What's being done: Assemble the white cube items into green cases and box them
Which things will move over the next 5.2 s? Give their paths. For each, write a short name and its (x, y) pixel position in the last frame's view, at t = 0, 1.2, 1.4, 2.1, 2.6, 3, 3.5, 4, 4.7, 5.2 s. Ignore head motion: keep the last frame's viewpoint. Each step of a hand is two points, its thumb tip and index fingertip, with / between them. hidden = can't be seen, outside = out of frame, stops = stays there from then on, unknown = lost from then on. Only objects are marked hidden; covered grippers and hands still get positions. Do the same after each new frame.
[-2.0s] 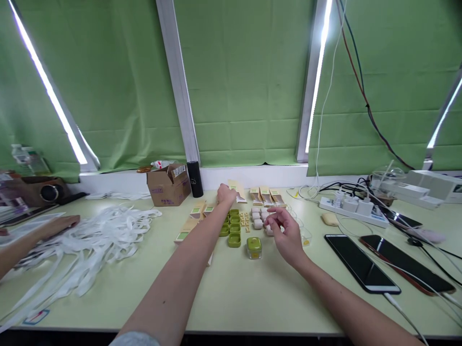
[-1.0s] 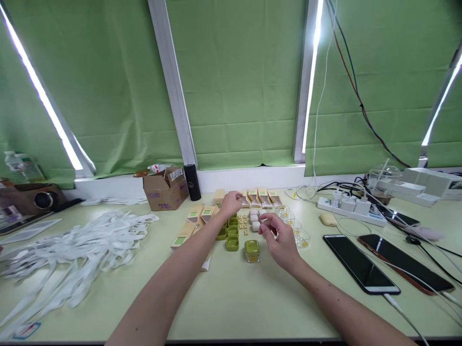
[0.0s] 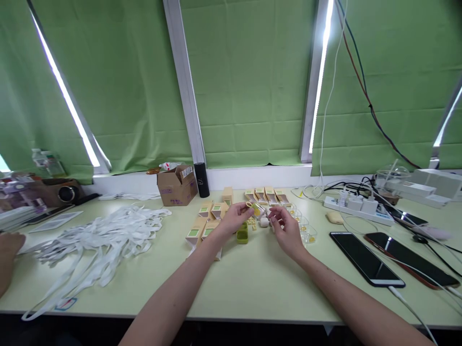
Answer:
green case lid: (252, 207) (253, 212) (254, 212) (256, 220) (254, 221) (237, 211) (236, 210) (237, 210) (239, 213) (243, 220)
clear plastic case: (257, 211) (259, 219) (260, 221) (260, 226) (261, 224) (262, 222) (272, 209) (302, 235) (308, 236) hidden
white cube: hidden hidden hidden hidden hidden (244, 212) (242, 210) (243, 211) (245, 214) (250, 222)
left hand: (258, 211)/(255, 214) (255, 221)/(254, 205) (255, 218)/(253, 207) (254, 217)/(255, 216) (249, 216)/(251, 218) (236, 204)/(235, 209) (233, 203)/(233, 209) (235, 204)/(234, 209) (239, 210)/(237, 213) (246, 215)/(243, 221)
right hand: (272, 216)/(270, 212) (256, 223)/(259, 210) (256, 222)/(259, 210) (256, 228)/(260, 215) (253, 232)/(256, 217) (257, 230)/(258, 213) (277, 213)/(278, 210) (300, 236)/(300, 242) (263, 221)/(249, 206) (253, 227)/(245, 215)

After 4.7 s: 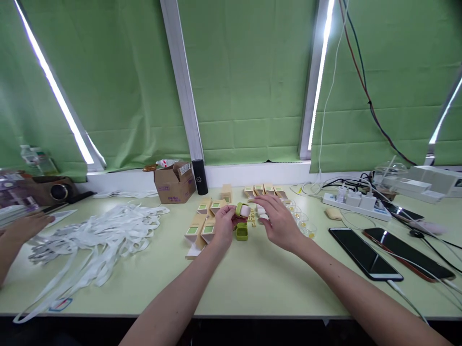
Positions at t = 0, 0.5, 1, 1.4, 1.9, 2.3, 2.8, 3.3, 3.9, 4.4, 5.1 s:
green case lid: (239, 210) (244, 217) (254, 211) (255, 211) (246, 213) (247, 213) (248, 214) (248, 214) (249, 215) (250, 211) (244, 207)
white cube: (245, 211) (250, 219) (252, 218) (254, 217) (255, 215) (257, 215) (257, 216) (256, 215) (258, 214) (267, 204) (267, 208)
left hand: (239, 207)/(237, 210) (246, 212)/(243, 218) (245, 206)/(243, 211) (249, 213)/(249, 208) (250, 213)/(249, 204) (254, 215)/(254, 208) (254, 217)/(256, 209) (252, 217)/(257, 210) (257, 221)/(257, 209) (254, 216)/(250, 205) (246, 209)/(241, 199)
right hand: (263, 217)/(250, 202) (254, 224)/(246, 211) (259, 208)/(254, 214) (263, 207)/(256, 214) (255, 220)/(254, 211) (258, 219)/(255, 210) (257, 220)/(252, 212) (258, 220)/(250, 210) (258, 217)/(255, 211) (271, 202)/(266, 205) (261, 215)/(262, 201)

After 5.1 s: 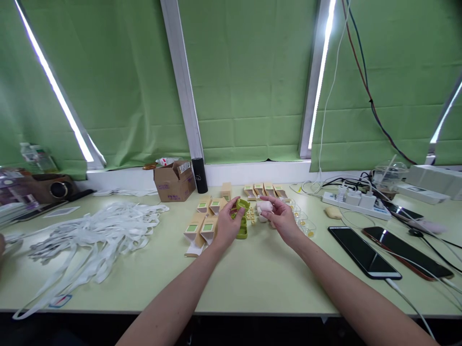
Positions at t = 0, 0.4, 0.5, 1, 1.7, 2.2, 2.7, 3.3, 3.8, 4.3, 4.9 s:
green case lid: (243, 205) (243, 204) (243, 205) (244, 205) (245, 205) (252, 206) (258, 210) (258, 211) (257, 213) stops
white cube: (266, 206) (263, 207) (264, 215) (264, 223) (264, 224) (264, 224) hidden hidden hidden hidden hidden
left hand: (245, 207)/(240, 197) (244, 207)/(240, 197) (245, 207)/(240, 197) (245, 208)/(241, 197) (248, 213)/(242, 200) (250, 209)/(251, 207) (254, 210)/(254, 205) (250, 212)/(252, 210) (253, 214)/(251, 216) (250, 212)/(250, 202) (255, 220)/(254, 204)
right hand: (260, 213)/(262, 199) (268, 213)/(265, 205) (269, 218)/(262, 213) (272, 227)/(264, 222) (269, 219)/(260, 210) (254, 221)/(257, 202) (257, 218)/(259, 205) (256, 218)/(256, 205) (255, 220)/(254, 207) (254, 220)/(250, 204) (258, 219)/(256, 210)

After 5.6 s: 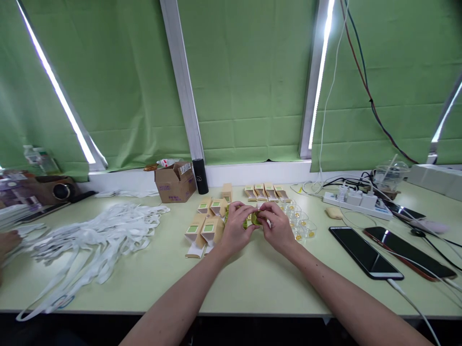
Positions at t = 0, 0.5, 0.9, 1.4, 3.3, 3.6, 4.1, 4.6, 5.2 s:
green case lid: (255, 217) (255, 214) (255, 214) (254, 213) (234, 199) (236, 198) (233, 195) (230, 224) (231, 234)
left hand: (255, 223)/(259, 211) (256, 220)/(257, 209) (254, 220)/(255, 208) (254, 220)/(255, 208) (237, 201)/(234, 203) (234, 197)/(238, 201) (232, 196)/(233, 201) (225, 218)/(229, 222) (229, 236)/(231, 244)
right hand: (262, 216)/(256, 219) (262, 214)/(258, 218) (262, 215)/(258, 219) (261, 215)/(258, 219) (256, 237)/(254, 241) (257, 235)/(255, 240) (256, 238)/(253, 243) (254, 239)/(253, 244) (253, 244)/(250, 251)

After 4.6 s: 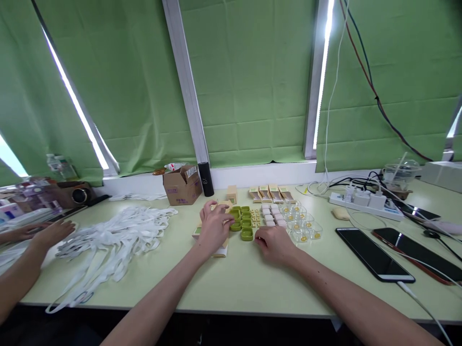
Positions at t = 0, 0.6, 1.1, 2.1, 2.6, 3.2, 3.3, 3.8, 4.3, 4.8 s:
green case lid: (235, 225) (236, 235) (236, 235) (235, 234) (235, 234) (235, 234) (235, 234) hidden hidden hidden
small tan cardboard box: (231, 196) (231, 196) (231, 196) (231, 196) (234, 193) (260, 189) (263, 196) (260, 214) (269, 208) (259, 208)
left hand: (231, 219)/(235, 223) (235, 236)/(237, 245) (233, 238)/(235, 246) (243, 201)/(238, 195) (239, 198)/(238, 195) (253, 192)/(254, 187) (254, 199)/(252, 190) (251, 215)/(250, 201) (259, 207)/(258, 202) (256, 212)/(254, 204)
right hand: (260, 240)/(259, 245) (258, 244)/(256, 251) (257, 243)/(255, 250) (257, 251)/(257, 254) (256, 248)/(256, 250) (271, 214)/(267, 206) (274, 212)/(272, 201) (258, 228)/(260, 206) (265, 220)/(272, 201) (270, 217)/(271, 199)

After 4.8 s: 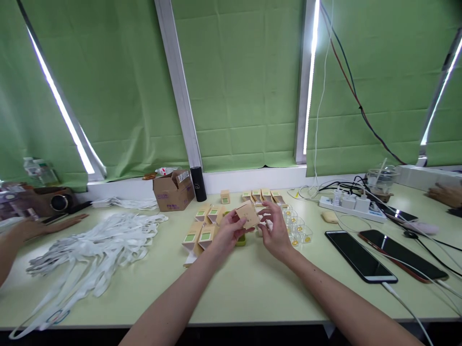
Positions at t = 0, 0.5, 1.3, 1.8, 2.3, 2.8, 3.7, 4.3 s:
green case lid: hidden hidden hidden hidden (250, 220) (250, 219) (256, 218) (262, 221)
left hand: (248, 217)/(246, 210) (244, 225)/(241, 208) (245, 229)/(253, 214) (245, 229)/(249, 216) (243, 230)/(250, 209) (241, 227)/(247, 207) stops
right hand: (261, 222)/(263, 204) (263, 219)/(264, 206) (257, 225)/(257, 210) (271, 214)/(268, 205) (271, 220)/(259, 216) (263, 223)/(257, 222) (259, 214)/(261, 217) (267, 211)/(268, 218)

